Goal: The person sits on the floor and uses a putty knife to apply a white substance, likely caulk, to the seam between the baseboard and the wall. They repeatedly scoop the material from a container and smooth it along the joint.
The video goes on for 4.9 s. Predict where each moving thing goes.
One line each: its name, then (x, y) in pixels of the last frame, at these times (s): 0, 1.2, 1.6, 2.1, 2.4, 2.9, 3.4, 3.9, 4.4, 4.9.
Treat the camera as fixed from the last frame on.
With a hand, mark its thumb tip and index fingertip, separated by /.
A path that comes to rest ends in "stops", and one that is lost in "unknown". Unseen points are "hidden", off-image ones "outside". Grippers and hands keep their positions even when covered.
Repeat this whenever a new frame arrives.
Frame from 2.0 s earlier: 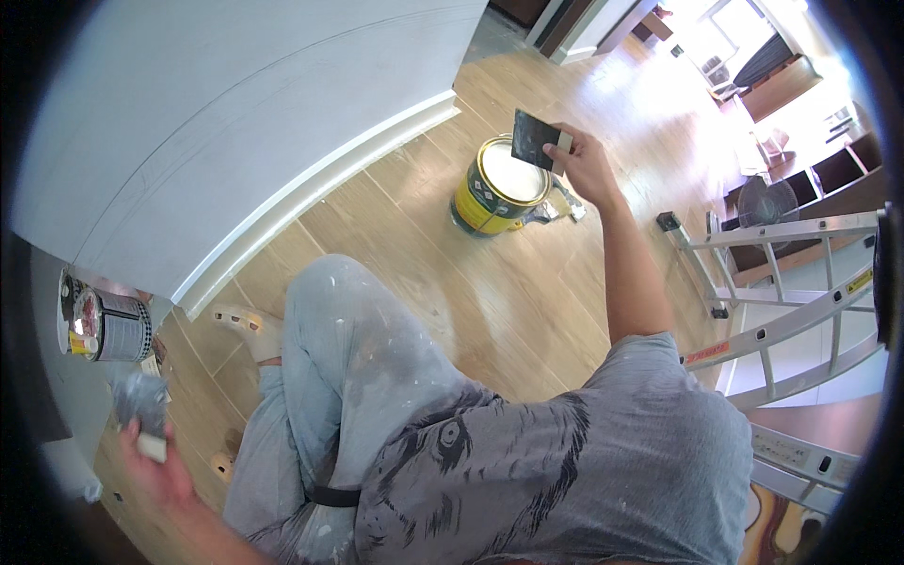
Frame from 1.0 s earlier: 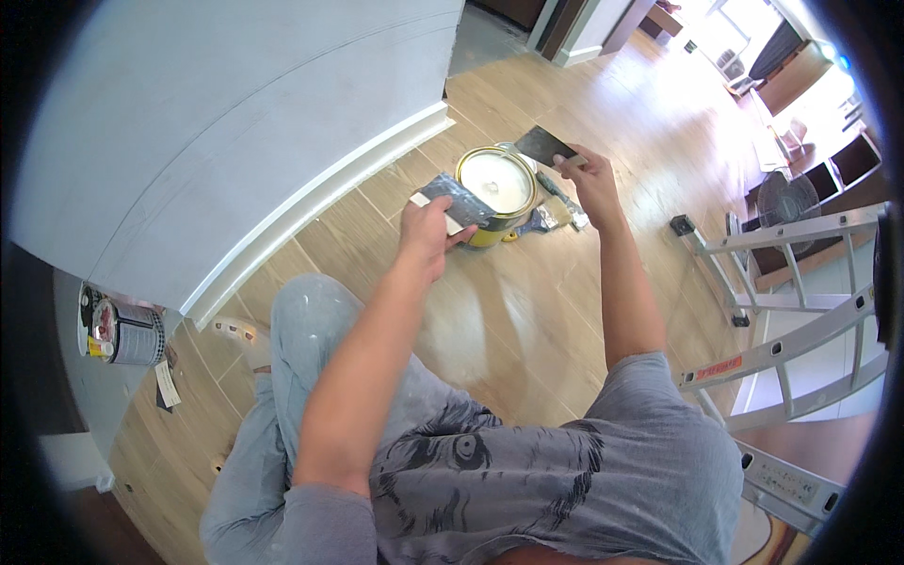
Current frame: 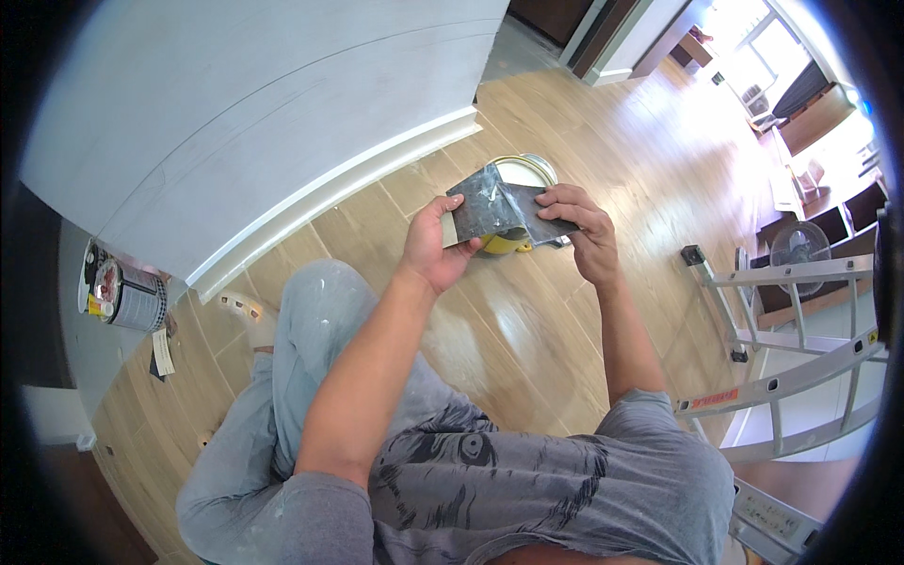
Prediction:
wide metal putty scraper with cream handle: (480, 206) (163, 445) (158, 435) (102, 444) (143, 446) (150, 414) (157, 412) stops
narrower dark putty scraper with cream handle: (541, 213) (199, 431) (184, 377) (176, 223) (251, 220) (274, 230) (278, 229) (275, 236) (278, 226) (287, 221)
left hand: (456, 195)/(463, 194) (186, 477)/(166, 442) (171, 450)/(155, 432) (108, 466)/(100, 446) (138, 458)/(135, 443) (144, 427)/(143, 414) (151, 421)/(151, 412) stops
right hand: (566, 233)/(543, 213) (185, 414)/(170, 412) (181, 332)/(168, 354) (156, 218)/(163, 214) (236, 226)/(253, 222) (270, 249)/(270, 228) (271, 249)/(268, 228) (271, 256)/(267, 236) (271, 245)/(269, 223) (280, 240)/(278, 218)

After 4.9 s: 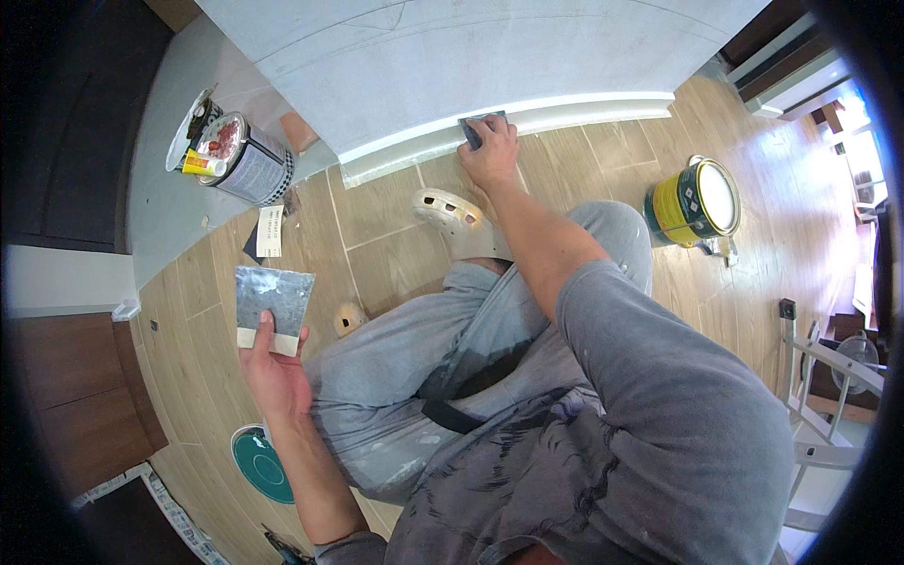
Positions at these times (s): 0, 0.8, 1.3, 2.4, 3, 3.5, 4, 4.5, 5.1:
wide metal putty scraper with cream handle: (273, 307) (275, 306) (275, 303) (484, 444) (448, 468) (208, 155) (245, 161) (298, 197) (299, 194)
narrower dark putty scraper with cream handle: (482, 130) (446, 148) (435, 141) (641, 476) (652, 477) (471, 152) (446, 159) (431, 148) (419, 154)
left hand: (261, 315)/(260, 301) (264, 313)/(262, 300) (264, 312)/(263, 298) (420, 475)/(435, 422) (420, 493)/(426, 445) (185, 163)/(193, 146) (233, 168)/(245, 155) (287, 198)/(288, 193) (288, 197)/(290, 192)
right hand: (468, 146)/(470, 123) (440, 162)/(444, 140) (425, 163)/(430, 140) (649, 470)/(605, 484) (672, 478)/(581, 466) (482, 119)/(430, 125) (446, 169)/(440, 150) (420, 172)/(414, 147) (410, 177)/(404, 153)

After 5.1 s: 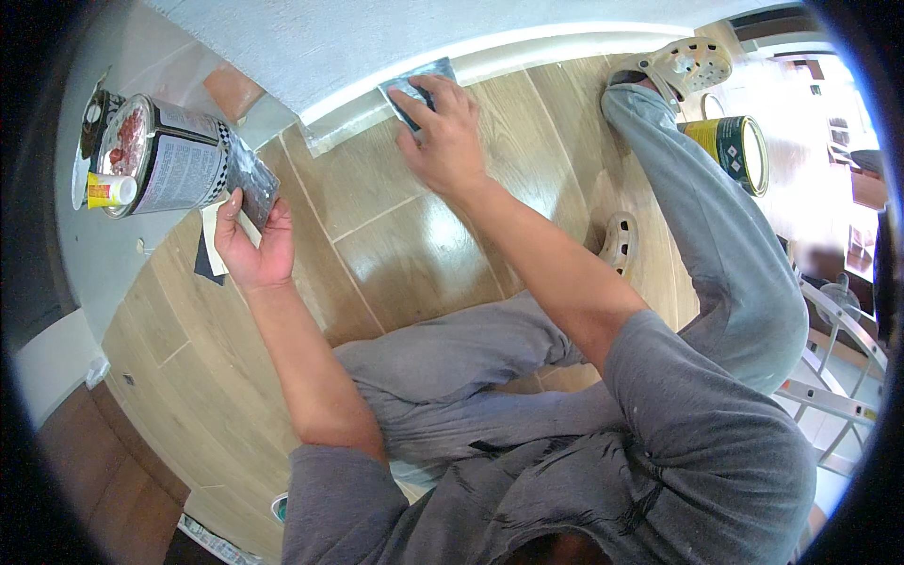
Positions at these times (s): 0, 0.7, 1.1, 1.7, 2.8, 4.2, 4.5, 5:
narrower dark putty scraper with cream handle: (418, 95) (409, 110) (428, 102) (453, 74) (334, 138) (414, 133) (379, 112) (366, 112)
right hand: (407, 129)/(396, 95) (395, 143)/(386, 106) (415, 128)/(409, 96) (441, 107)/(441, 74) (327, 149)/(337, 110) (433, 165)/(399, 143) (368, 150)/(362, 113) (358, 153)/(345, 122)

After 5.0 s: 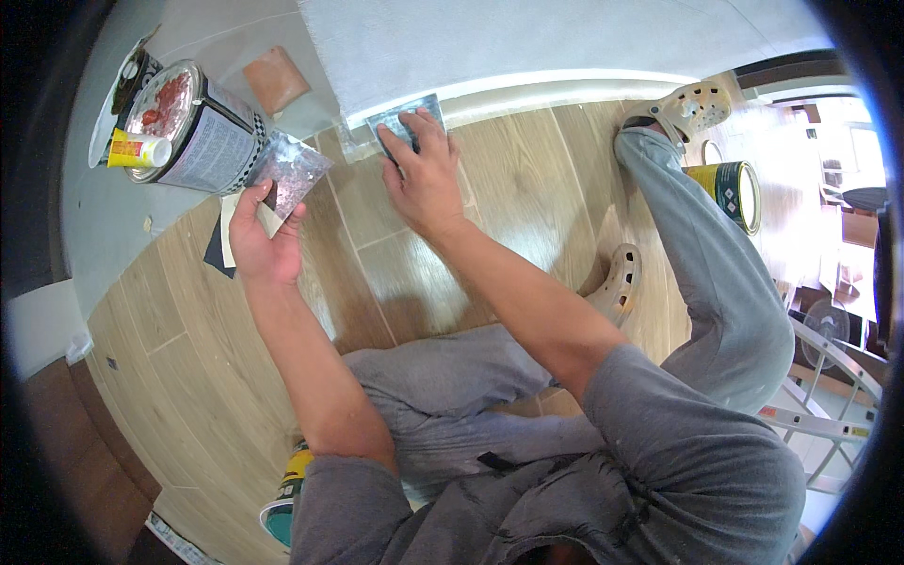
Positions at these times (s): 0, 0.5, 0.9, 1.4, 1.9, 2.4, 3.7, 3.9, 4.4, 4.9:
wide metal putty scraper with cream handle: (287, 177) (277, 180) (280, 181) (287, 179) (288, 176) (287, 177) (326, 190) (323, 197) (285, 178) (289, 177)
narrower dark putty scraper with cream handle: (405, 127) (382, 136) (389, 138) (425, 134) (461, 138) (460, 114) (411, 139) (421, 170) (451, 165) (394, 137)
left hand: (263, 182)/(264, 175) (253, 184)/(252, 178) (256, 185)/(254, 178) (262, 186)/(261, 179) (263, 183)/(260, 174) (264, 184)/(262, 174) (303, 189)/(308, 165) (299, 191)/(302, 170) (263, 185)/(261, 177) (261, 185)/(261, 177)
right hand: (391, 165)/(385, 133) (367, 172)/(355, 144) (371, 171)/(363, 145) (404, 165)/(405, 135) (464, 152)/(467, 127) (446, 122)/(460, 107) (453, 159)/(394, 138) (459, 181)/(405, 182) (488, 138)/(439, 138) (374, 175)/(374, 134)

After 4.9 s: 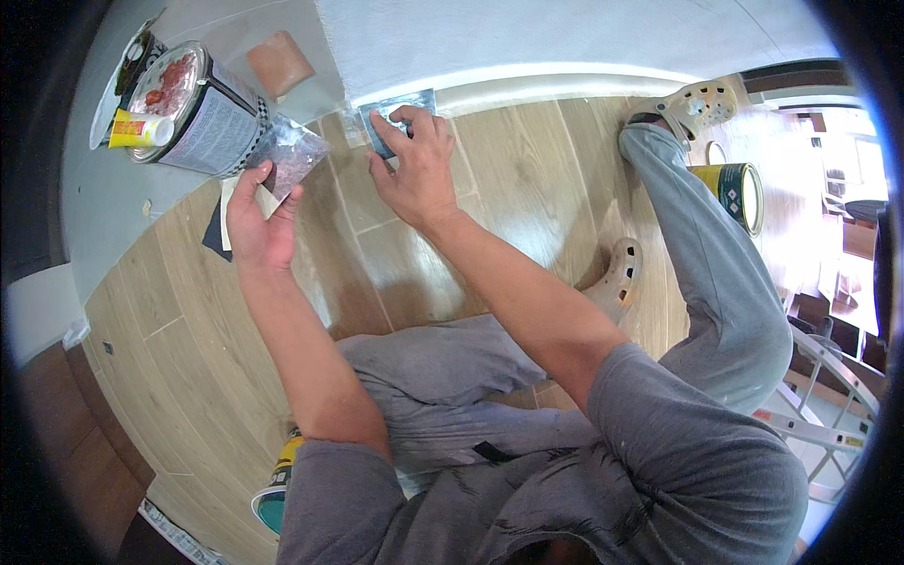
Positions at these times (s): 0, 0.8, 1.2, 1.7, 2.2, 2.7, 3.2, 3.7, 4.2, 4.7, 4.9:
narrower dark putty scraper with cream handle: (397, 123) (389, 121) (387, 122) (425, 118) (437, 127) (447, 124) (460, 95) (474, 90) (470, 97) (423, 105) (409, 112)
left hand: (261, 167)/(262, 160) (267, 165)/(267, 160) (266, 165)/(264, 156) (270, 165)/(270, 156) (271, 166)/(268, 156) (270, 166)/(266, 158) (278, 162)/(276, 157) stops
right hand: (376, 160)/(377, 119) (374, 158)/(370, 116) (371, 164)/(364, 124) (408, 149)/(404, 109) (420, 155)/(419, 117) (428, 152)/(430, 114) (450, 119)/(449, 86) (471, 106)/(472, 78) (469, 111)/(470, 88) (407, 131)/(407, 98) (415, 133)/(414, 106)

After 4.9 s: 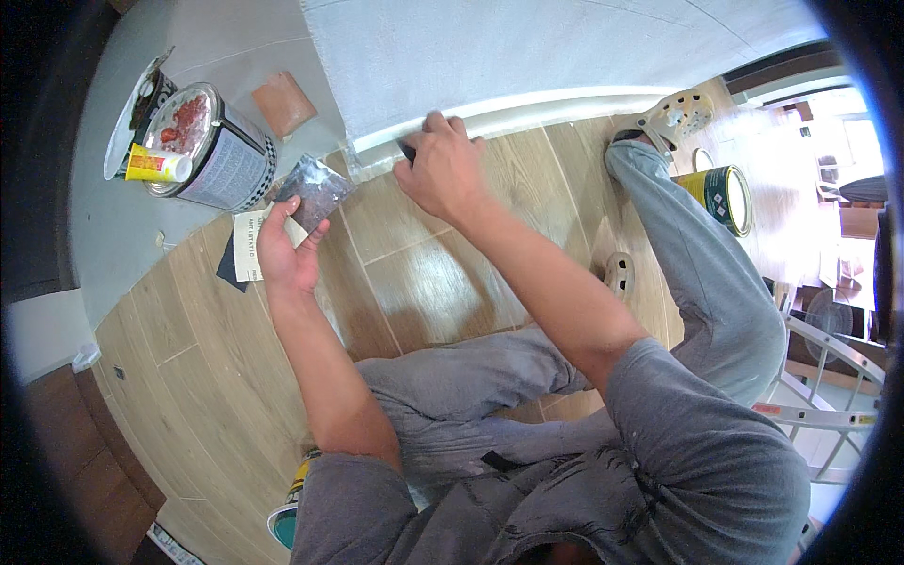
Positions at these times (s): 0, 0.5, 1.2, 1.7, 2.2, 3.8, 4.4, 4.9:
wide metal putty scraper with cream handle: (311, 195) (306, 197) (301, 197) (353, 208) (647, 370) (675, 363) (666, 375) (705, 350)
narrower dark putty scraper with cream handle: (410, 148) (386, 153) (387, 151) (612, 114) (734, 451) (699, 337) (748, 289) (744, 324)
left hand: (293, 199)/(291, 193) (288, 201)/(287, 196) (282, 203)/(280, 199) (330, 224)/(323, 206) (633, 385)/(646, 356) (666, 379)/(681, 347) (669, 381)/(660, 345) (715, 355)/(696, 314)
right hand: (416, 168)/(413, 143) (370, 183)/(368, 151) (360, 183)/(360, 155) (616, 148)/(569, 111) (718, 475)/(724, 469) (708, 332)/(698, 306) (759, 297)/(750, 259) (734, 338)/(755, 304)

